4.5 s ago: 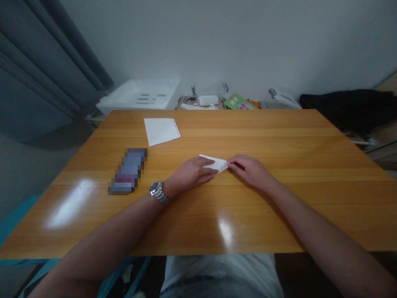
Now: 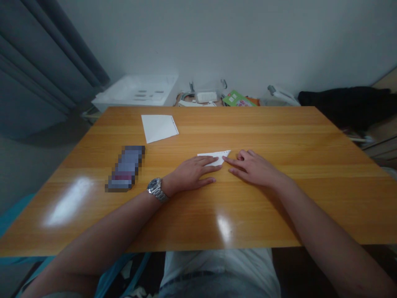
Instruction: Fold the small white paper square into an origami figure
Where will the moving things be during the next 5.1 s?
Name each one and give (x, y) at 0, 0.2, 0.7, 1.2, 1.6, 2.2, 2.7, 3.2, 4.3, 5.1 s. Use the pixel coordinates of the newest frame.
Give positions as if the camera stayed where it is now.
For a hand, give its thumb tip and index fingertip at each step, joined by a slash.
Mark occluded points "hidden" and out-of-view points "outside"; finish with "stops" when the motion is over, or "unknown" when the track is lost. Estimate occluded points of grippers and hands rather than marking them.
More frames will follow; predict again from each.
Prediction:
left hand: (215, 181)/(222, 167) (215, 181)/(222, 168) (214, 180)/(222, 168) (214, 181)/(222, 168) (207, 172)/(211, 163) unknown
right hand: (231, 169)/(223, 158) (235, 162)/(228, 152) (236, 160)/(232, 149) (230, 176)/(222, 160) (230, 176)/(222, 161) (229, 175)/(221, 161) (228, 173)/(222, 161) (228, 168)/(222, 153) (230, 163)/(222, 156) (230, 163)/(226, 163)

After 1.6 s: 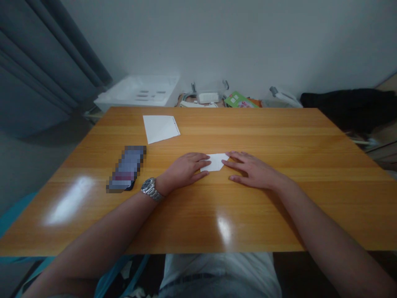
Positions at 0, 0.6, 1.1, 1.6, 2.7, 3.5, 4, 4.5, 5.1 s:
small folded white paper: (215, 162) (215, 162) (215, 162) (215, 163) (216, 164) (217, 166) (221, 168) (220, 169) (220, 165)
right hand: (231, 177)/(223, 163) (231, 177)/(223, 163) (230, 175)/(223, 162) (230, 170)/(223, 154) (231, 165)/(223, 157) (231, 165)/(228, 164) (229, 172)/(227, 170) (227, 173)/(222, 168) (231, 168)/(224, 167)

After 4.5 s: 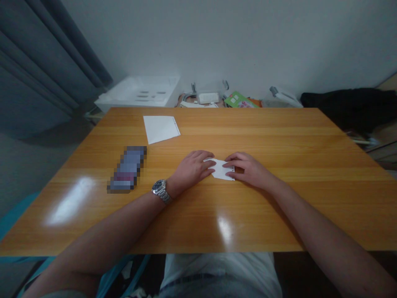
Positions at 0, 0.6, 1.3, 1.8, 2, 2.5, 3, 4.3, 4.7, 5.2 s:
small folded white paper: (220, 169) (220, 166) (219, 160) (220, 161) (219, 160) (220, 162) (223, 166) (222, 175) (223, 173) (226, 171)
left hand: (214, 171)/(215, 166) (211, 181)/(218, 168) (210, 181)/(217, 164) (208, 174)/(211, 155) (212, 181)/(218, 165) (212, 179)/(217, 166) (205, 161)/(206, 159) (211, 157)/(207, 164) (204, 151)/(208, 161) (217, 179)/(224, 167)
right hand: (227, 174)/(222, 168) (231, 168)/(224, 167) (227, 180)/(217, 170) (227, 181)/(217, 170) (226, 181)/(217, 170) (231, 173)/(225, 170) (234, 161)/(233, 163) (227, 167)/(227, 170) (228, 165)/(228, 168) (231, 163)/(231, 166)

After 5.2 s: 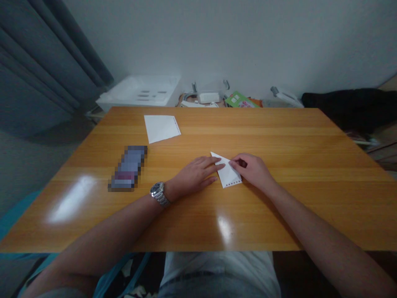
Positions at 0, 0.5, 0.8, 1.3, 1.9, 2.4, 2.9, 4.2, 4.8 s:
small folded white paper: (226, 171) (219, 172) (218, 170) (218, 169) (217, 168) (218, 165) (218, 165) (219, 159) (218, 159)
left hand: (217, 179)/(224, 166) (215, 186)/(219, 169) (212, 177)/(220, 167) (213, 184)/(218, 170) (214, 182)/(217, 173) (213, 175)/(215, 172) (213, 168)/(212, 165) (213, 179)/(218, 163) (212, 179)/(218, 162)
right hand: (231, 163)/(231, 166) (230, 168)/(222, 166) (229, 170)/(224, 169) (228, 174)/(223, 171) (227, 177)/(221, 176) (226, 175)/(223, 177) (225, 173)/(221, 172) (225, 177)/(218, 168) (225, 178)/(216, 169)

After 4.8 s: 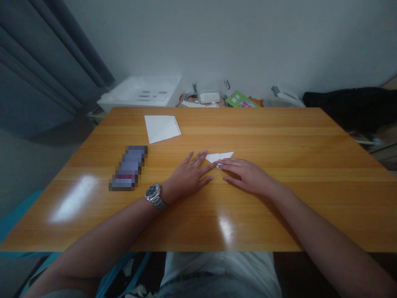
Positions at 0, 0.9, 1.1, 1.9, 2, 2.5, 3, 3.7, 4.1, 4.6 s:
left hand: (212, 178)/(218, 161) (215, 184)/(222, 168) (215, 185)/(222, 168) (213, 184)/(221, 166) (214, 183)/(221, 166) (214, 182)/(220, 166) (213, 177)/(216, 163) (215, 179)/(218, 163) (215, 177)/(217, 162) (216, 179)/(217, 166)
right hand: (226, 178)/(217, 168) (224, 172)/(216, 158) (224, 172)/(217, 158) (228, 179)/(220, 162) (229, 179)/(221, 163) (236, 164)/(233, 151) (236, 163)/(231, 153) (230, 173)/(223, 164) (227, 179)/(221, 170) (227, 173)/(219, 164)

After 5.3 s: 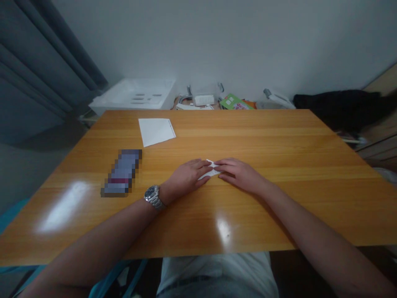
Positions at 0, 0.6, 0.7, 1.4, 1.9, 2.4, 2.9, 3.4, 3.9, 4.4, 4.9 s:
left hand: (209, 178)/(215, 169) (209, 178)/(216, 170) (209, 177)/(215, 170) (212, 176)/(215, 170) (211, 173)/(210, 170) (206, 166)/(207, 166) (208, 167)/(208, 167) (209, 167)/(210, 166) (206, 166)/(208, 165) (205, 166)/(204, 169) (204, 163)/(206, 165)

